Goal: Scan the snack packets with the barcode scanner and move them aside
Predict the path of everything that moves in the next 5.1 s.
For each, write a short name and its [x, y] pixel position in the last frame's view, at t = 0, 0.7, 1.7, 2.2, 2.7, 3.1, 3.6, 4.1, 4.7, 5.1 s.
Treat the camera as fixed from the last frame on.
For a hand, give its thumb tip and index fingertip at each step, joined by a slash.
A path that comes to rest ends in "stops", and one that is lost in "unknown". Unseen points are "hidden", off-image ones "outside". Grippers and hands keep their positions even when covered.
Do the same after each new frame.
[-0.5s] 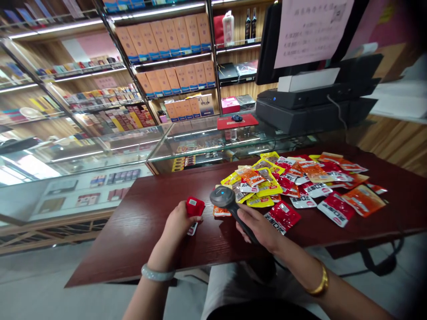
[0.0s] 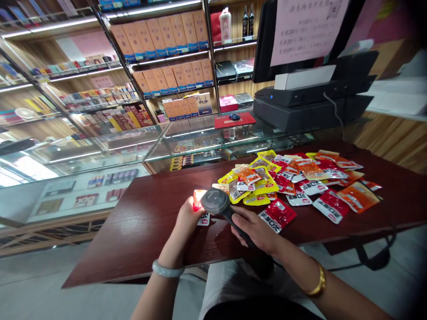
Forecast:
barcode scanner: [224, 209] [223, 204] [187, 208] [230, 197] [234, 197] [216, 203] [226, 199] [210, 202] [235, 196] [237, 201]
red and white snack packet: [201, 206] [187, 203] [165, 207] [162, 203] stops
orange snack packet: [213, 206] [213, 206] [213, 206] [218, 202] [207, 199] [196, 203] [170, 198] [186, 201] [176, 204] [179, 207]
red and white snack packet: hidden hidden hidden hidden [215, 207] [215, 207] [215, 207] [215, 207] [215, 207] [214, 196]
left hand: [207, 207]/[201, 203] [186, 196]/[186, 197] [170, 208]/[166, 208] [220, 204]/[206, 204] [205, 206]/[201, 207] [196, 211]/[192, 212] [171, 205]/[166, 207] [186, 208]/[182, 209] [200, 204]/[188, 203] [213, 208]/[202, 197]
right hand: [232, 214]/[222, 214] [233, 209]/[222, 208] [191, 209]/[195, 219] [235, 200]/[232, 210] [240, 200]/[239, 212] [222, 206]/[222, 218] [233, 202]/[231, 213] [218, 204]/[218, 216] [242, 199]/[240, 211] [245, 205]/[241, 214]

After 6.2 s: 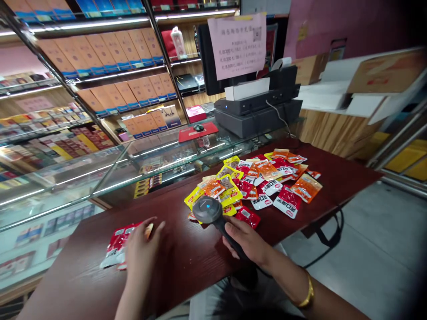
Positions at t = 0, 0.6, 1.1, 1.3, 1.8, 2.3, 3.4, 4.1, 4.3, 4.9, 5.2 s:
barcode scanner: [217, 220] [241, 211] [209, 220] [189, 230] [203, 229] [226, 214] [199, 235] [231, 213] [228, 216] [186, 241] [188, 242]
red and white snack packet: [127, 241] [116, 247] stops
orange snack packet: [214, 188] [212, 183] [185, 206] [177, 217] [138, 233] [148, 230] stops
red and white snack packet: [209, 200] [209, 200] [209, 200] [209, 200] [209, 200] [209, 188] [141, 234] [130, 246] stops
yellow snack packet: hidden hidden [191, 200] [191, 200] [191, 200] [191, 200] [191, 200] [196, 206] [192, 208] [163, 217] [150, 219]
left hand: [170, 219]/[164, 218] [214, 191]/[206, 194] [186, 219]/[180, 218] [178, 230]/[172, 228] [148, 231]/[137, 232] [200, 203]/[198, 203] [138, 239]/[131, 247] [194, 217]/[188, 221] [185, 215]/[182, 220] [169, 234]/[165, 228] [152, 239]/[146, 234]
right hand: [224, 223]/[218, 230] [250, 215]/[239, 218] [218, 225]/[211, 230] [198, 234]/[195, 243] [210, 234]/[203, 235] [233, 219]/[227, 224] [206, 239]/[200, 240] [238, 219]/[235, 227] [235, 222]/[231, 229] [194, 246]/[187, 248] [196, 247]/[190, 250]

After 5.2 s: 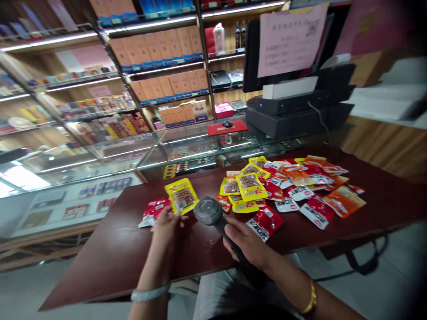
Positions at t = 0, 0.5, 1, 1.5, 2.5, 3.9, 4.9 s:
barcode scanner: [217, 220] [266, 204] [287, 201] [283, 200] [218, 214] [214, 211] [259, 202]
yellow snack packet: [182, 196] [172, 192] stops
yellow snack packet: [251, 186] [251, 186] [249, 179] [242, 183] [167, 209] stops
yellow snack packet: [230, 186] [230, 186] [230, 186] [230, 186] [230, 186] hidden [186, 186]
left hand: [183, 211]/[176, 207] [220, 195]/[214, 194] [251, 187]/[235, 178] [240, 188]/[233, 192] [164, 207]/[157, 210] unknown
right hand: [225, 225]/[216, 228] [277, 210]/[264, 215] [300, 207]/[282, 210] [295, 208]/[277, 209] [226, 218]/[216, 219] [223, 216]/[217, 224] [267, 207]/[258, 213]

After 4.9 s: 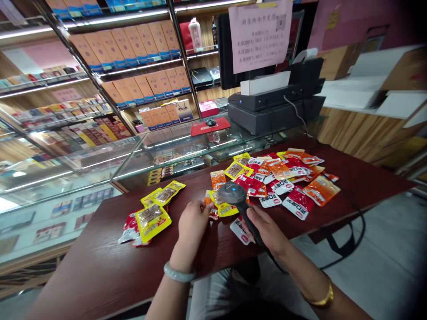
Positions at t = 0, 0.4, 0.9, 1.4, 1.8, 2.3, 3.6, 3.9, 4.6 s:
barcode scanner: [240, 203] [248, 203] [247, 205] [238, 204] [195, 215] [204, 212] [198, 215] [181, 225] [194, 211]
yellow snack packet: [223, 204] [224, 199] [224, 202] [203, 203] [179, 215] [155, 220] [144, 208] stops
orange snack packet: [211, 208] [211, 200] [211, 200] [211, 200] [211, 200] [211, 200] hidden hidden [125, 254]
left hand: [211, 203]/[205, 210] [225, 211]/[214, 208] [220, 217]/[213, 208] [198, 211]/[191, 211] [171, 225]/[163, 225] [174, 215]/[168, 215] unknown
right hand: [246, 208]/[241, 214] [257, 208]/[248, 211] [256, 212]/[248, 216] [245, 210]/[238, 217] [202, 220]/[203, 231] [210, 215]/[207, 224] [204, 220]/[201, 227] [186, 227]/[186, 234] [200, 213]/[199, 223]

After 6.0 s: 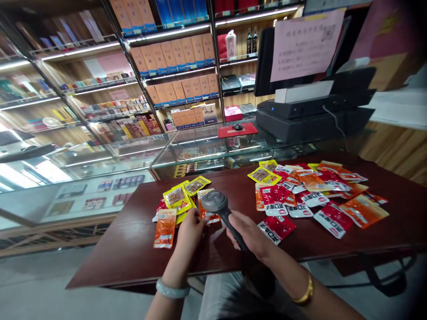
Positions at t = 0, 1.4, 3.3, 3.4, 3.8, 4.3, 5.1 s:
barcode scanner: [222, 211] [304, 207] [296, 201] [294, 201] [264, 203] [219, 212] [304, 240]
red and white snack packet: [273, 200] [266, 193] [204, 201] stops
orange snack packet: [260, 197] hidden [264, 191] [263, 193] [243, 197] [191, 202] [191, 201]
left hand: [207, 216]/[201, 216] [269, 203]/[261, 198] [268, 200]/[256, 194] [266, 200]/[255, 194] [243, 206]/[235, 201] [195, 208]/[183, 205] [270, 229]/[264, 219]
right hand: [229, 214]/[227, 225] [317, 214]/[304, 221] [306, 206]/[294, 214] [305, 206]/[293, 214] [274, 209]/[263, 216] [222, 212]/[221, 223] [318, 249]/[299, 245]

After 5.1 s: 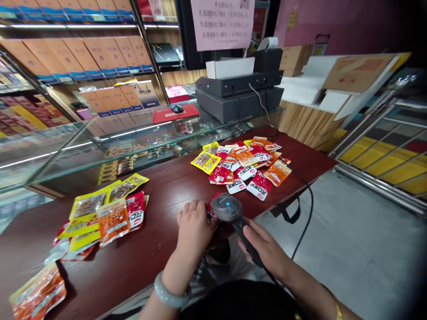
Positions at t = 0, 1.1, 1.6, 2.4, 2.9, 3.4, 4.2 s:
barcode scanner: [235, 219] [165, 242] [160, 220] [236, 179] [230, 185] [225, 195] [195, 211]
red and white snack packet: [211, 212] [116, 247] [102, 255] stops
yellow snack packet: [206, 162] [206, 162] [206, 162] [203, 158] [194, 193] [194, 204] [160, 213]
left hand: [211, 217]/[206, 208] [118, 248]/[104, 253] [115, 235]/[95, 235] [218, 167]/[214, 155] [202, 208]/[206, 197] [193, 209]/[186, 202] [153, 217]/[148, 225]
right hand: [243, 225]/[233, 224] [170, 245]/[170, 252] [166, 221]/[171, 233] [245, 181]/[237, 194] [237, 187]/[231, 198] [233, 198]/[224, 203] [201, 217]/[197, 223]

